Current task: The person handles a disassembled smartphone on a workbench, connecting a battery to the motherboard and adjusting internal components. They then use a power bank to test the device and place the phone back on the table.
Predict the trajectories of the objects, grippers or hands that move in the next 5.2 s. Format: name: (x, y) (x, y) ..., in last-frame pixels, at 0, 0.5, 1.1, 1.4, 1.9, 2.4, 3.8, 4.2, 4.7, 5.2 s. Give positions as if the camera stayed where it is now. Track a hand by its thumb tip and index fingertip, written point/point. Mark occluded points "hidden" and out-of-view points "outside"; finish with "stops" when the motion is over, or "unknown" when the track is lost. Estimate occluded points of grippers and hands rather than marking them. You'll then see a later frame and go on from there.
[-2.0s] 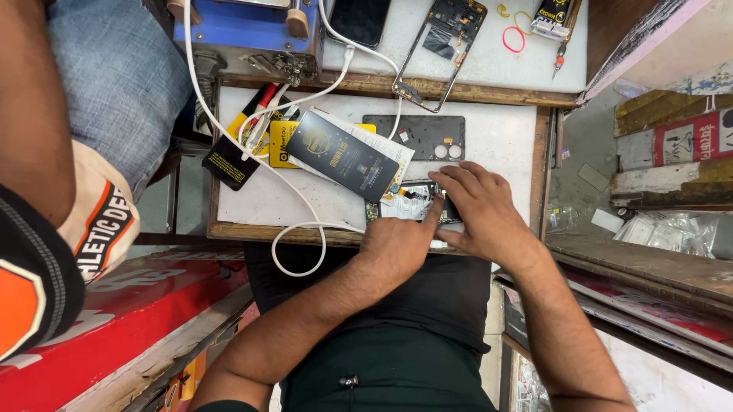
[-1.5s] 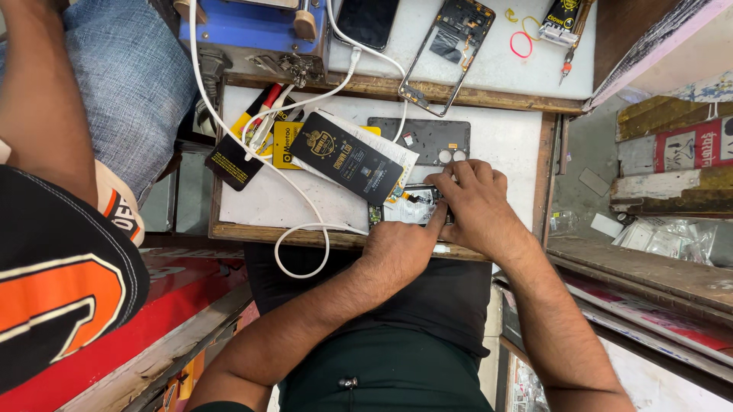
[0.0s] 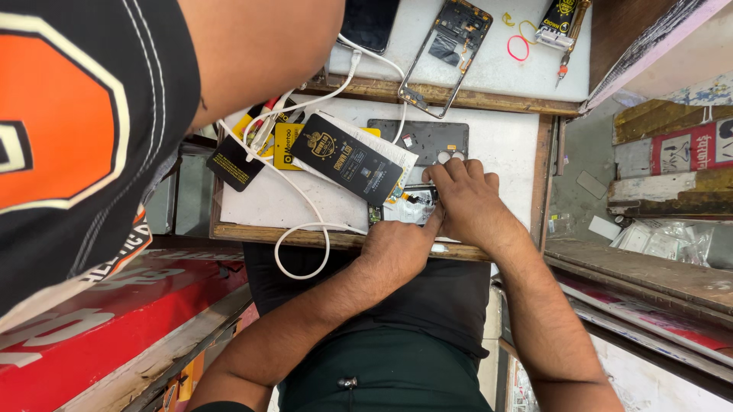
right hand: (443, 218)/(430, 178) (450, 208)/(429, 181) (435, 190)/(433, 187) (431, 190)/(431, 187) (429, 190)/(426, 188) (430, 190)/(427, 188) (421, 184)/(417, 180) stops

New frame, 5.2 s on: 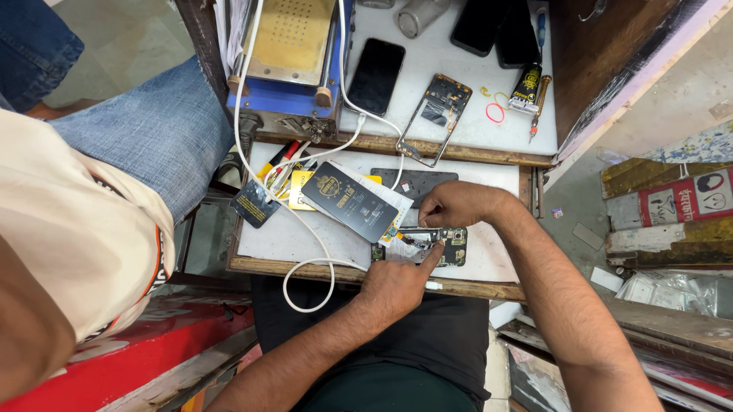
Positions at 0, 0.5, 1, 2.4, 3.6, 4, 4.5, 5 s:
opened smartphone with exposed battery: (419, 245) (421, 246) (422, 246) (422, 247) (419, 254) (421, 252) (419, 257) (384, 281)
white charging cable: (299, 220) (299, 220) (299, 220) (299, 220) (291, 230) (280, 229) stops
left hand: (419, 273)/(442, 242) (421, 274)/(442, 242) (421, 275)/(443, 242) (421, 276)/(443, 244) (380, 300)/(391, 282) (357, 330)/(366, 305) (433, 310)/(436, 284) (383, 298)/(379, 271)
right hand: (420, 229)/(415, 226) (421, 228)/(419, 225) (422, 228)/(420, 225) (422, 228)/(423, 226) (437, 230)/(429, 225) (453, 281)/(441, 227) (445, 291)/(449, 235) (431, 305)/(439, 259)

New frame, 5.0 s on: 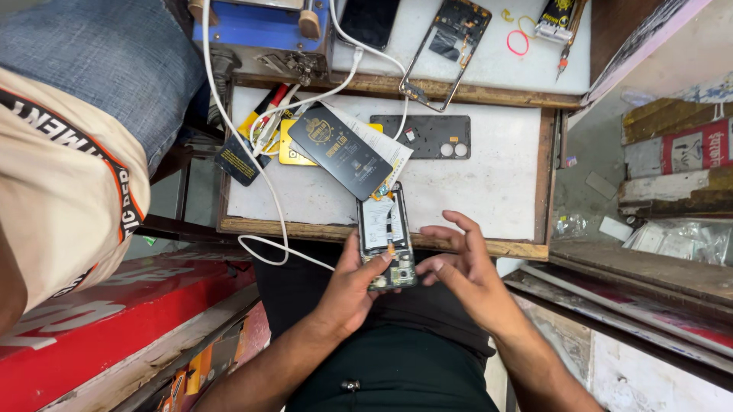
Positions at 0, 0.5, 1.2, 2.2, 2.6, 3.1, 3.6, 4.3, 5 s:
opened smartphone with exposed battery: (386, 237) (370, 242) (372, 245) (373, 246) (378, 246) (380, 245) (379, 242) (383, 238) (384, 240)
left hand: (385, 254)/(380, 226) (374, 263)/(371, 230) (375, 265)/(372, 230) (375, 269)/(372, 231) (382, 267)/(376, 227) (382, 266)/(377, 226) (382, 264)/(378, 224) (384, 256)/(379, 217) (387, 261)/(380, 220)
right hand: (435, 262)/(444, 213) (404, 250)/(393, 249) (400, 246)/(393, 250) (401, 250)/(397, 252) (404, 246)/(398, 252) (406, 246)/(398, 251) (406, 242)/(398, 248) stops

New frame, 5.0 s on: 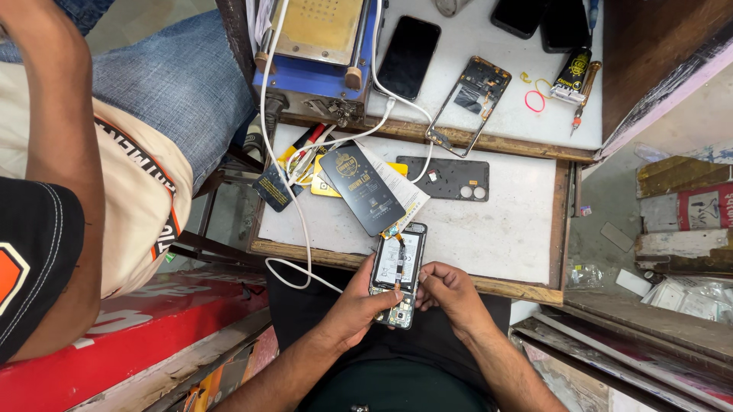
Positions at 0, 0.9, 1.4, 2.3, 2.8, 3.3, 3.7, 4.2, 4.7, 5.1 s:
left hand: (400, 294)/(396, 254) (402, 290)/(398, 251) (400, 291)/(396, 253) (404, 294)/(400, 255) (403, 296)/(396, 255) (401, 298)/(398, 256) (402, 290)/(394, 252) (372, 284)/(374, 261) (385, 291)/(383, 281) (378, 290)/(382, 280)
right hand: (422, 274)/(415, 282) (422, 273)/(416, 281) (421, 271)/(414, 279) (426, 275)/(418, 283) (424, 278)/(415, 284) (423, 278)/(414, 284) (428, 272)/(417, 275) (430, 272)/(419, 263) stops

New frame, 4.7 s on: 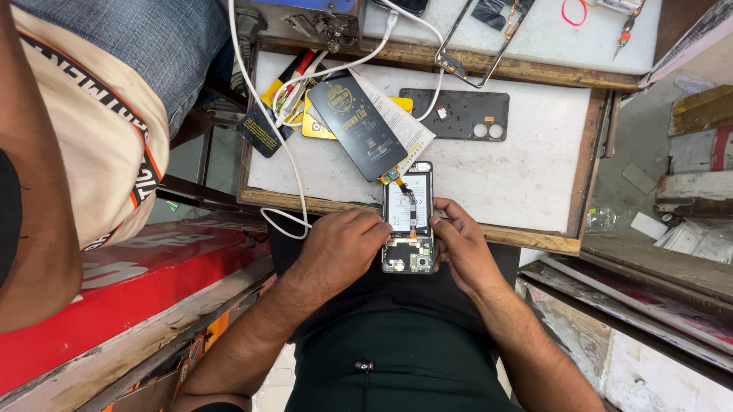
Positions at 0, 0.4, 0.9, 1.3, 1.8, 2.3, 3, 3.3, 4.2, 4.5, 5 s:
left hand: (387, 238)/(386, 228) (380, 237)/(385, 227) (379, 237)/(384, 228) (380, 126)/(406, 140) (405, 132)/(412, 149) (391, 247)/(389, 234) (387, 242)/(384, 241) (382, 241)/(385, 235) (387, 229)/(385, 213) (399, 237)/(403, 235) (393, 239)/(399, 235)

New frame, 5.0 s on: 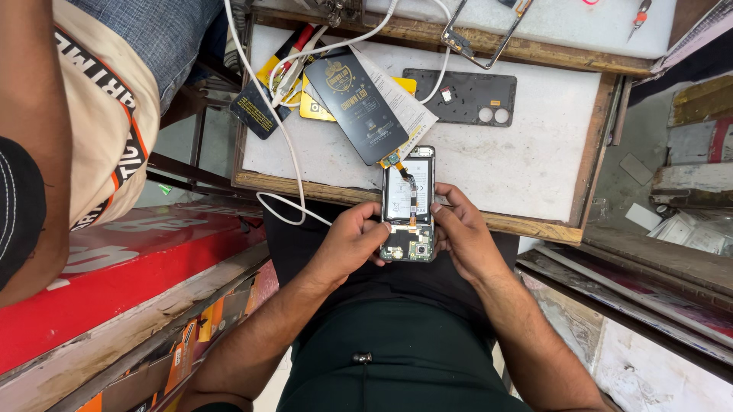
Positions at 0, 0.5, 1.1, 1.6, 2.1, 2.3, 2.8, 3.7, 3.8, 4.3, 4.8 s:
opened smartphone with exposed battery: (408, 204) (403, 207) (398, 215) (402, 216) (405, 215) (405, 215) (403, 214) (394, 209) (394, 206) (401, 207) (402, 206)
left hand: (390, 225)/(397, 222) (394, 231)/(396, 212) (401, 245)/(397, 213) (403, 246)/(399, 211) (404, 245)/(401, 208) (405, 245)/(402, 209) (404, 244)/(401, 208) (397, 236)/(394, 206) (398, 230)/(394, 202) (402, 235)/(399, 205) (403, 237)/(400, 203)
right hand: (435, 204)/(425, 190) (429, 211)/(421, 195) (429, 225)/(417, 217) (424, 229)/(420, 220) (425, 229)/(424, 219) (425, 229)/(424, 220) (423, 227)/(423, 220) (413, 218)/(414, 215) (412, 214)/(413, 212) (420, 217)/(420, 214) (421, 220)/(422, 215)

